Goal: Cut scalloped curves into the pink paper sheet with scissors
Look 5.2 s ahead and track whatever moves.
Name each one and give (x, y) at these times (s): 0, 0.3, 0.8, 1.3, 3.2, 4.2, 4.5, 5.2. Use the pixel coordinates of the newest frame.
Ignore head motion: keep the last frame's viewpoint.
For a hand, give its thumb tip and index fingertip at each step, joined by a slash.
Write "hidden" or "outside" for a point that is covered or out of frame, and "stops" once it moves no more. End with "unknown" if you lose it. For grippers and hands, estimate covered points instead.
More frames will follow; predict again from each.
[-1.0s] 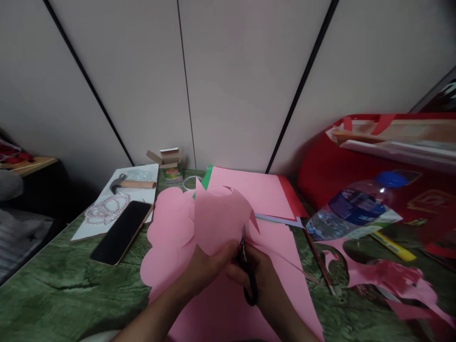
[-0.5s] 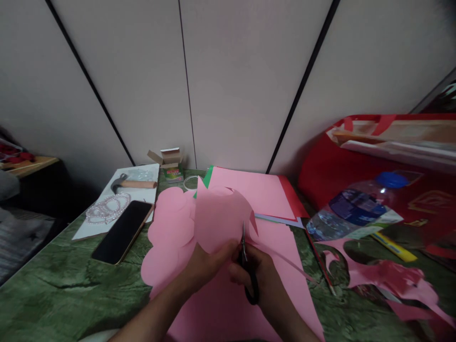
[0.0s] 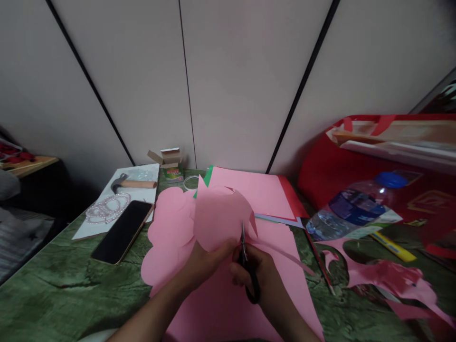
left hand: (234, 240)/(233, 254) (234, 240)/(236, 238) (228, 236)/(227, 236) (232, 238)/(232, 243) (232, 239)/(235, 243) (227, 234)/(226, 228) (226, 232)/(225, 238) (236, 242)/(237, 243)

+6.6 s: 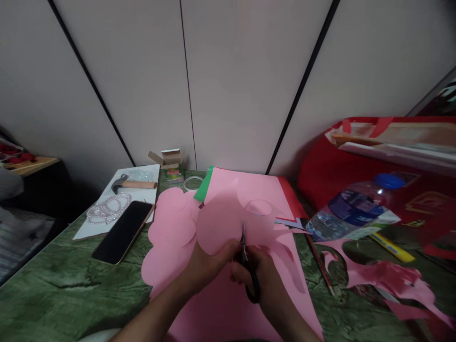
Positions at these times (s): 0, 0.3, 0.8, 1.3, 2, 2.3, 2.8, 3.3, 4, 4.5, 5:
left hand: (237, 241)/(240, 255) (236, 241)/(239, 252) (235, 241)/(236, 249) (232, 238)/(231, 248) (234, 238)/(232, 228) (234, 237)/(232, 227) (235, 239)/(233, 234) (233, 237)/(231, 229) (234, 237)/(233, 227) (231, 236)/(232, 228) (228, 235)/(225, 241)

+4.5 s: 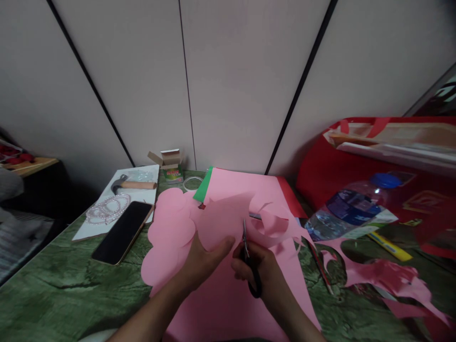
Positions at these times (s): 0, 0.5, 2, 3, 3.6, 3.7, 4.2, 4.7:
left hand: (231, 236)/(232, 228) (227, 235)/(224, 241) (234, 240)/(232, 242) (234, 238)/(234, 244) (233, 238)/(232, 236) (232, 238)/(230, 237) (227, 233)/(222, 242) (233, 237)/(230, 233)

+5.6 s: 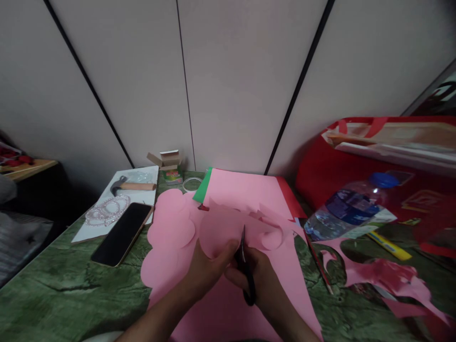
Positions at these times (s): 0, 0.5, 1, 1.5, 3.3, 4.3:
right hand: (222, 271)/(234, 268) (222, 269)/(232, 265) (223, 266)/(231, 263) (225, 262)/(233, 263) (222, 269)/(229, 264) (227, 268)/(232, 268)

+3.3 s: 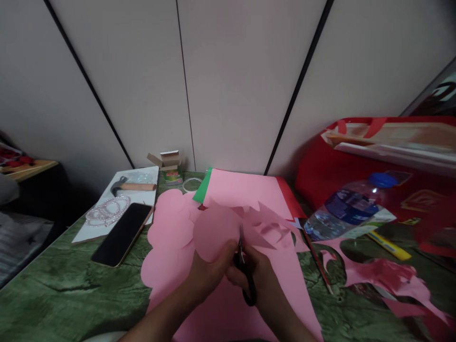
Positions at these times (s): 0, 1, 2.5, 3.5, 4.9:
right hand: (222, 268)/(229, 264) (226, 268)/(232, 268) (224, 271)/(229, 265) (226, 271)/(233, 252) (226, 267)/(234, 259)

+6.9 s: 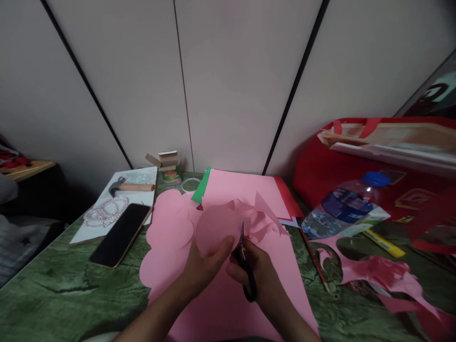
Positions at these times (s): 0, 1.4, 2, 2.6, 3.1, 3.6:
rounded pink paper piece: (218, 231) (217, 226) (215, 221) (217, 231) stops
left hand: (230, 235)/(223, 224) (228, 234)/(227, 236) (224, 231)/(226, 235) (229, 236)/(221, 225) (230, 236)/(223, 227) (229, 236)/(224, 230)

